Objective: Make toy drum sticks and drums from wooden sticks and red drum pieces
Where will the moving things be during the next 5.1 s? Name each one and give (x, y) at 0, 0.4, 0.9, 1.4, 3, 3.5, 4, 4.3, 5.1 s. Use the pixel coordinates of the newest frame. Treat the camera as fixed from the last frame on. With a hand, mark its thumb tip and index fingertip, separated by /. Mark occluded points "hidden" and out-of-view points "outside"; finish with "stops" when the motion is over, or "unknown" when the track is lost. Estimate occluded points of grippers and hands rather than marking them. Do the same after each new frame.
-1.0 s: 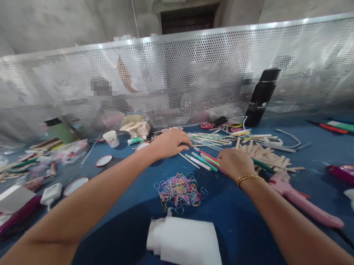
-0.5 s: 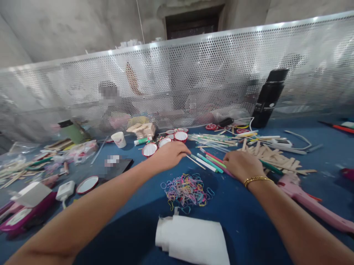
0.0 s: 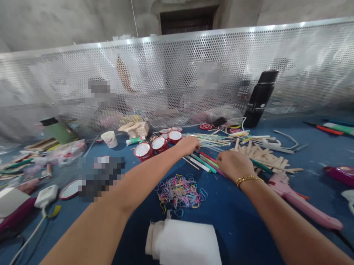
red round drum lid with white inside: hidden hidden hidden hidden hidden (173, 128) (151, 172) (155, 178) (153, 176)
left hand: (194, 149)/(198, 151) (197, 151)/(201, 151) (191, 168)/(193, 163) (133, 171)/(138, 169) unknown
right hand: (220, 160)/(220, 164) (220, 159)/(219, 163) (214, 157)/(217, 159) (208, 158)/(211, 161) (175, 131)/(176, 128) (177, 129)/(177, 130) (159, 176)/(163, 182) (161, 178)/(166, 188) (164, 184)/(163, 190)

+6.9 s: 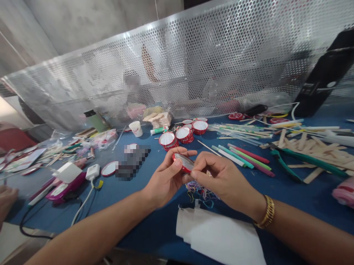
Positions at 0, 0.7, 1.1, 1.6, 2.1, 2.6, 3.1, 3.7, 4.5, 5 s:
red round drum lid with white inside: (183, 163) (184, 162) (183, 162) (188, 165) (177, 159) (174, 155) (167, 149) (167, 150) (165, 149) (168, 152)
pile of colorful rubber bands: (202, 188) (202, 188) (202, 188) (202, 188) (202, 188) (202, 188) (202, 185) (196, 174) (189, 162) (193, 162)
left hand: (184, 158)/(185, 152) (188, 165)/(185, 156) (191, 168)/(189, 154) (192, 176)/(194, 145) (171, 146)/(186, 141) (164, 142)/(183, 144) (155, 139)/(173, 140) (157, 140)/(175, 143) (152, 139)/(172, 141) (156, 141)/(175, 142)
right hand: (193, 171)/(197, 177) (195, 170)/(192, 175) (194, 173)/(194, 179) (196, 174)/(201, 180) (182, 235)/(200, 246) (190, 195)/(181, 184) (204, 201)/(187, 173) (184, 162)/(179, 162) (186, 152)/(183, 141) (193, 158)/(184, 154)

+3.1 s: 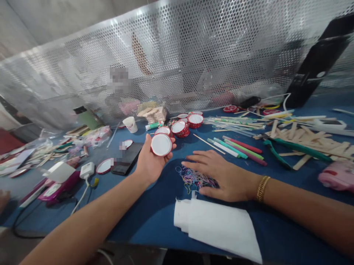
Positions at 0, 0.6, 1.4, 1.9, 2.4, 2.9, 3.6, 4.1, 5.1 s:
pile of colorful rubber bands: (198, 177) (191, 166) (185, 155) (188, 155) (192, 157) (192, 157) (192, 157) (187, 157) (187, 158)
right hand: (199, 192)/(183, 167) (179, 156)/(175, 156) (182, 146)/(179, 135) (188, 151)/(180, 148) (204, 151)/(194, 154) (188, 148)/(188, 149) (197, 136)/(193, 132) (186, 158)/(180, 150) (187, 159)/(182, 157)

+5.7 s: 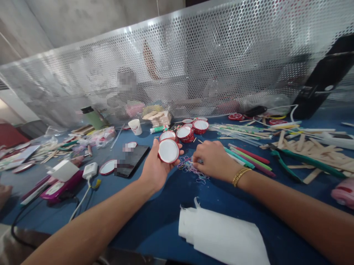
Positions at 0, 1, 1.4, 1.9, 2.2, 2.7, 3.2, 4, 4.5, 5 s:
red round drum lid with white inside: (169, 151) (172, 153) (171, 153) (166, 150) (164, 148) (165, 148) (167, 149) (172, 153) (173, 153) (176, 158)
pile of colorful rubber bands: (193, 166) (202, 165) (202, 165) (202, 165) (190, 166) (194, 166) (194, 166) (209, 173) stops
left hand: (157, 139)/(175, 140) (163, 138)/(181, 143) (162, 139)/(180, 142) (155, 138)/(173, 140) (150, 136)/(170, 138) (152, 137)/(172, 139) (154, 137)/(175, 141) (165, 141)/(179, 143) (164, 140)/(180, 142) (181, 151)/(182, 146)
right hand: (194, 162)/(196, 164) (202, 150)/(194, 147) (208, 144)/(206, 144) (201, 151)/(198, 149) (179, 177)/(175, 158) (193, 159)/(190, 150) (188, 174)/(181, 163) (206, 156)/(206, 159) (204, 163)/(205, 166) (208, 159)/(207, 161)

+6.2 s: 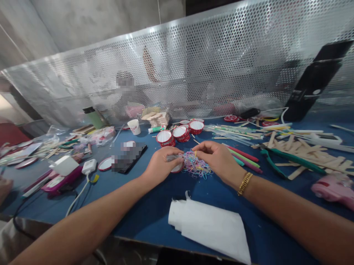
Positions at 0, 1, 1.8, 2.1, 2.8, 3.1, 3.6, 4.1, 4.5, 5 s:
red round drum lid with white inside: (175, 163) (176, 163) (175, 158) (178, 161) (180, 164) (182, 167) (181, 167) (181, 167) (176, 159) (167, 150)
yellow rubber band: (195, 155) (186, 160) (189, 156) (186, 162) (187, 161) (186, 167) (185, 167) (185, 167) (179, 158) (171, 149)
left hand: (185, 159)/(186, 156) (183, 160)/(183, 163) (181, 158)/(171, 138) (184, 162)/(176, 143) (184, 160)/(181, 159) (185, 161)/(183, 160) (185, 161)/(183, 160) (185, 160)/(183, 160) (178, 153)/(177, 151) (169, 147)/(168, 145)
right hand: (194, 153)/(194, 152) (189, 161)/(189, 163) (187, 171)/(188, 141) (183, 179)/(183, 149) (184, 176)/(184, 150) (184, 182)/(182, 154) (185, 182)/(182, 156) (183, 182)/(182, 155) (183, 169)/(182, 164) (186, 167)/(179, 169)

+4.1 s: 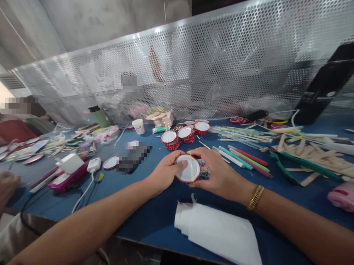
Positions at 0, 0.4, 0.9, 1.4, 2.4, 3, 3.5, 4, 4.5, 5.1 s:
red round drum lid with white inside: (188, 168) (182, 160) (173, 150) (169, 148) (181, 158) (181, 161) (184, 162) (185, 162) (187, 162) (189, 167)
yellow rubber band: (192, 168) (186, 159) (177, 150) (173, 147) (184, 158) hidden hidden hidden hidden (193, 166)
small pale rubber band: hidden hidden hidden hidden hidden (206, 156) (198, 158) (193, 163) (191, 157) (196, 169)
left hand: (192, 161)/(190, 161) (185, 153)/(183, 152) (175, 147)/(174, 145) (173, 145)/(171, 143) (183, 155)/(181, 147) (182, 159)/(185, 162) (184, 160)/(189, 162) (190, 161)/(189, 166) (191, 162)/(190, 164) (192, 166)/(191, 154)
right hand: (190, 183)/(189, 156) (190, 170)/(189, 165) (193, 169)/(186, 170) (192, 172)/(183, 172) (208, 151)/(207, 154) (209, 154)/(206, 156) (201, 157)/(200, 159) (197, 161)/(200, 168) (195, 167)/(188, 147) (190, 189)/(189, 151)

